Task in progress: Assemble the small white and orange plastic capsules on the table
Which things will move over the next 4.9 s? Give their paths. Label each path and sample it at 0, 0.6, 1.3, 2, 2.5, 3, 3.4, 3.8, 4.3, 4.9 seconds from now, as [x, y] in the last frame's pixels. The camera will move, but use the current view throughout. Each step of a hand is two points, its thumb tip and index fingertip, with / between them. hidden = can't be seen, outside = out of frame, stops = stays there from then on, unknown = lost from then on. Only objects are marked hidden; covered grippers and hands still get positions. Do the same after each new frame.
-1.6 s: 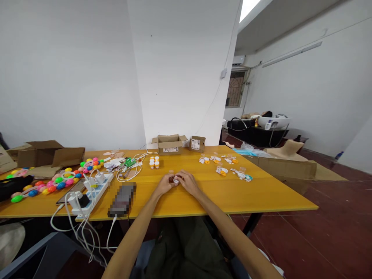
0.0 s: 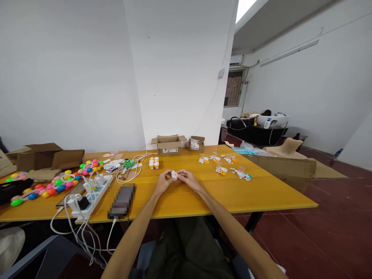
right hand: [175, 176]/[174, 175] [176, 176]/[176, 176] [175, 178]/[174, 176] [175, 179]/[175, 178] [175, 177]/[176, 180] [174, 175]/[177, 182] [175, 172]/[177, 184] [174, 173]/[178, 184] [175, 175]/[176, 181] [175, 173]/[175, 182]

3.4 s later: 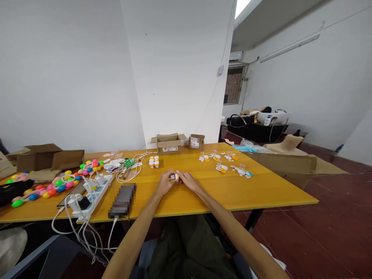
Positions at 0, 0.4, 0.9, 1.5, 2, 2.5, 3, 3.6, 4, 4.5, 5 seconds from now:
left hand: [177, 180]/[177, 176] [177, 180]/[177, 175] [177, 178]/[176, 174] [178, 179]/[177, 175] [177, 177]/[175, 173] [178, 178]/[176, 174] [177, 178]/[176, 175] [177, 179]/[177, 175] [177, 180]/[177, 171] [171, 177]/[173, 171] [171, 170]/[168, 170]
right hand: [175, 171]/[177, 182] [174, 172]/[178, 183] [175, 173]/[176, 179] [175, 172]/[176, 181] [175, 176]/[172, 175] [175, 176]/[174, 177] [174, 176]/[175, 178] [175, 174]/[175, 175] [176, 173]/[177, 173] [179, 170]/[179, 170] [178, 171]/[179, 170]

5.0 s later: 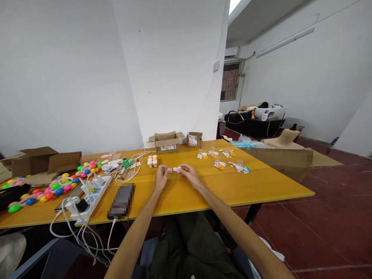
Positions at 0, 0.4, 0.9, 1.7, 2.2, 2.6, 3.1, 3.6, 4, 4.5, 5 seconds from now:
left hand: [170, 168]/[167, 169] [173, 171]/[171, 169] [175, 173]/[173, 168] [176, 175]/[175, 168] [178, 179]/[176, 171] [179, 180]/[177, 173] stops
right hand: [177, 169]/[178, 168] [175, 173]/[176, 170] [173, 177]/[173, 172] [172, 181]/[172, 177] [176, 179]/[174, 171] [171, 174]/[169, 174] [175, 175]/[173, 173] stops

